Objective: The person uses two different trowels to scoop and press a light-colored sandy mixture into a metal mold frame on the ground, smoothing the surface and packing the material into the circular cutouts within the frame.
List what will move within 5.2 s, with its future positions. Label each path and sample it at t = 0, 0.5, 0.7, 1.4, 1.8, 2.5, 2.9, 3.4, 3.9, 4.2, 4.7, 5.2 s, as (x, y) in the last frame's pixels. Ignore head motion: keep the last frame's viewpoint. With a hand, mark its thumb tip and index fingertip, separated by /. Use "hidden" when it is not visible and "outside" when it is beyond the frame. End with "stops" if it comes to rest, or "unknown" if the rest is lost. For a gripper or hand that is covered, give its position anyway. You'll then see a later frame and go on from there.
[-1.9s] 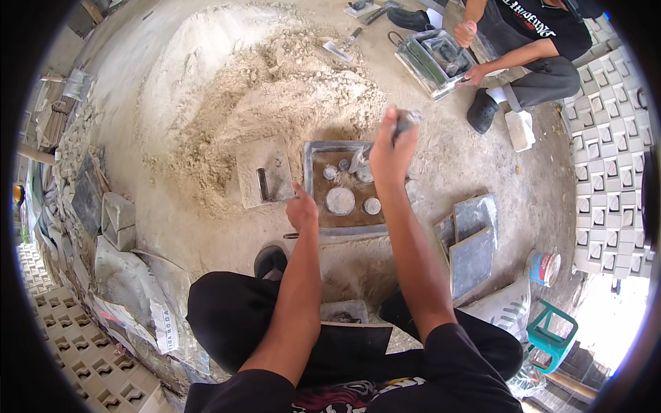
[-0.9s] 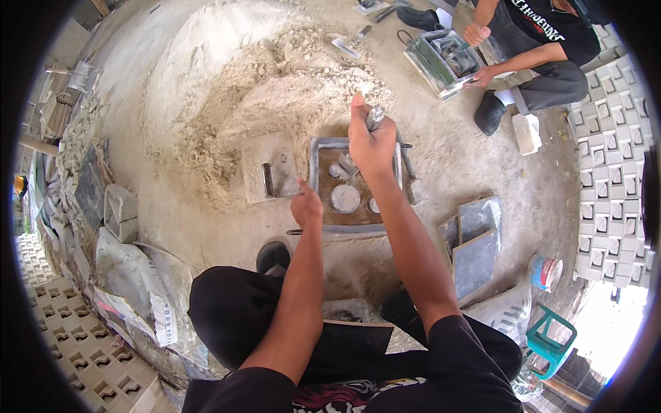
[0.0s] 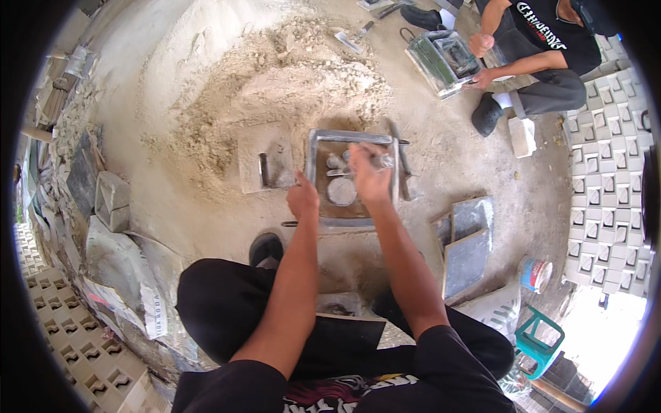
metal tamper rod with flat blade: (368, 164) (349, 169) (353, 165) (354, 165) (379, 161) (384, 180) (395, 167) (393, 139) (386, 118) (392, 124) (386, 135) (387, 170)
right hand: (357, 147)/(361, 168) (327, 151)/(331, 159) (328, 153)/(340, 165) (334, 151)/(343, 168) (362, 136)/(361, 153) (404, 146)/(391, 172) (394, 144)/(387, 167) (404, 108)/(391, 133) (386, 86)/(396, 94) (394, 95)/(395, 102) (371, 107)/(373, 126) (384, 152)/(382, 173)

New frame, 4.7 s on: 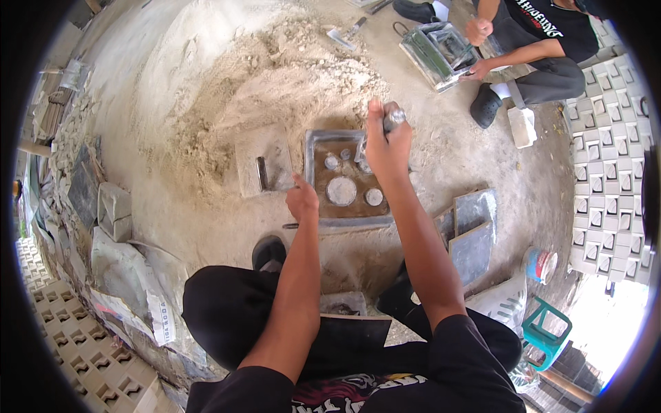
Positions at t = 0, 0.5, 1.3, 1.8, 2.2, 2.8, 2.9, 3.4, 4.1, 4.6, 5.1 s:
metal tamper rod with flat blade: (382, 132) (385, 168) (422, 201) (414, 182) (410, 183) (380, 154) (379, 150) (387, 154) (378, 162) (380, 138) (364, 119)
right hand: (365, 105)/(368, 123) (380, 151)/(379, 171) (433, 183)/(418, 200) (416, 165)/(411, 185) (415, 152)/(403, 175) (374, 132)/(369, 153) (374, 128)/(367, 146) (395, 129)/(381, 153) (378, 146)/(371, 151) (369, 117)/(368, 141) (345, 120)/(354, 130)

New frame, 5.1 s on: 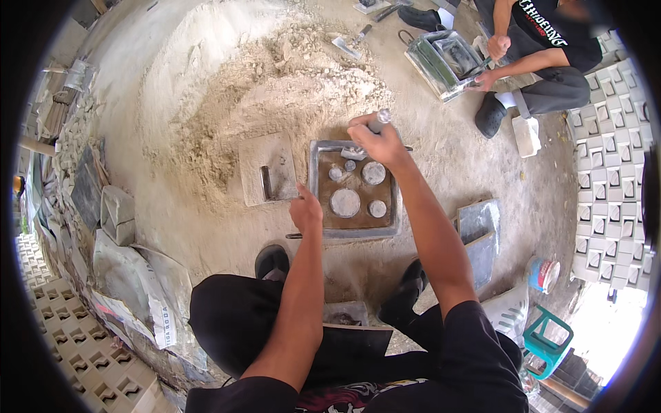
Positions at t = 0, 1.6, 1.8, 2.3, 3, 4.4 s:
metal tamper rod with flat blade: (370, 130) (354, 139) (351, 142) (423, 92) (403, 208) (403, 181)
left hand: (300, 183)/(308, 200) (300, 184)/(308, 201) (299, 184)/(307, 200) (315, 181)/(307, 193) (314, 186)/(303, 189) (316, 200)/(306, 192)
right hand: (350, 131)/(359, 141) (326, 137)/(339, 149) (327, 136)/(336, 151) (423, 48)/(428, 72) (388, 199)/(393, 200) (390, 178)/(402, 176)

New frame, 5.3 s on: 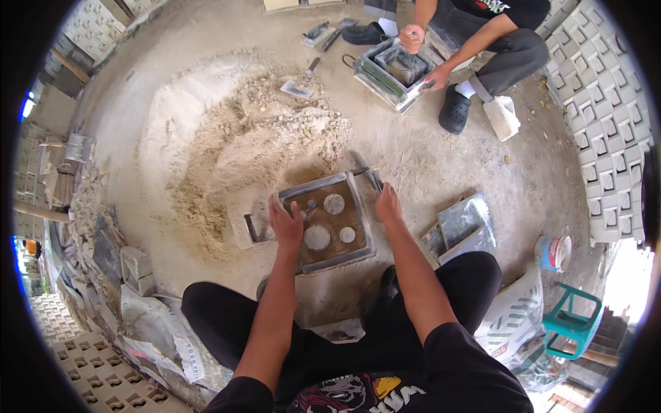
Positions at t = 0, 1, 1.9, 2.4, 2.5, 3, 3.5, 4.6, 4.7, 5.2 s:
small square-bladed trowel: (301, 84) (301, 84) (301, 84) (301, 84) (301, 84) (301, 84) (246, 108) (225, 287) (229, 291) (211, 275)
left hand: (295, 205)/(275, 193) (103, 220)/(110, 214) (55, 231)/(64, 229) (212, 168)/(214, 158) (226, 152)/(228, 141) (228, 131)/(232, 123) (237, 135)/(220, 91) (222, 283)/(230, 289) (226, 286)/(232, 294) (213, 250)/(207, 260)
right hand: (377, 193)/(384, 189) (189, 193)/(220, 183) (72, 199)/(85, 208) (272, 169)/(276, 159) (280, 144)/(283, 141) (304, 93)/(306, 93) (238, 92)/(244, 99) (217, 299)/(226, 306) (220, 304)/(230, 307) (203, 280)/(213, 282)

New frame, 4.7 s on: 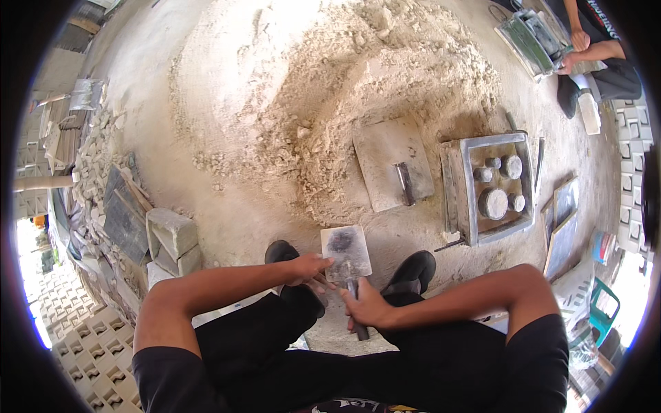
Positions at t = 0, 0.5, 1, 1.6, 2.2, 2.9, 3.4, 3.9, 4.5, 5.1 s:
small square-bladed trowel: (349, 268) (322, 248) (420, 168) (423, 242) (388, 157) (344, 227) (370, 225) (389, 257) (425, 135) (372, 184)
large flat float trowel: (395, 165) (395, 165) (395, 165) (400, 153) (344, 104) (314, 105) (297, 93) (363, 109) (331, 105) (323, 100)
left hand: (336, 260)/(337, 268) (316, 207)/(304, 222) (371, 108)/(368, 103) (393, 155)/(395, 148) (339, 77)/(341, 83) (314, 78)/(312, 76) (295, 75)/(290, 70) (366, 90)/(366, 84) (331, 88)/(331, 80) (321, 81)/(320, 76)
right hand: (341, 290)/(350, 291) (306, 255)/(318, 257) (417, 182)/(421, 192) (430, 275)/(424, 284) (385, 163)/(383, 183) (336, 231)/(346, 236) (380, 234)/(383, 254) (381, 269)/(381, 283) (439, 139)/(423, 161) (364, 182)/(366, 197)

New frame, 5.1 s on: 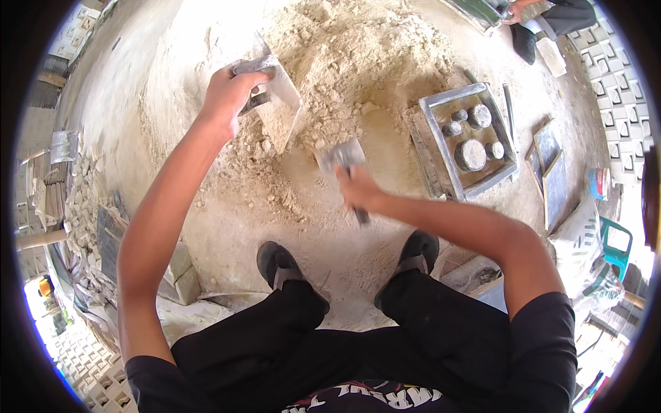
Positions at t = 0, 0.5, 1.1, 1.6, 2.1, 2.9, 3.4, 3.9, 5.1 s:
small square-bladed trowel: (344, 168) (335, 217) (282, 178) (350, 218) (359, 100) (339, 107) (391, 230) (401, 229) (381, 194)
large flat float trowel: (275, 95) (258, 91) (250, 80) (249, 80) (250, 80) (248, 85) (264, 88) (290, 86) (278, 96)
left hand: (267, 76)/(267, 73) (253, 71)/(255, 68) (238, 57)/(238, 53) (238, 57)/(235, 55) (241, 58)/(240, 53) (239, 66)/(238, 59) (257, 66)/(256, 62) (285, 67)/(284, 61) (275, 78)/(271, 73)
right hand: (335, 167)/(341, 182) (338, 231)/(347, 249) (284, 179)/(286, 199) (346, 230)/(351, 246) (370, 103)/(364, 117) (351, 109)/(344, 130) (395, 232)/(387, 255) (401, 239)/(392, 258) (381, 201)/(384, 220)

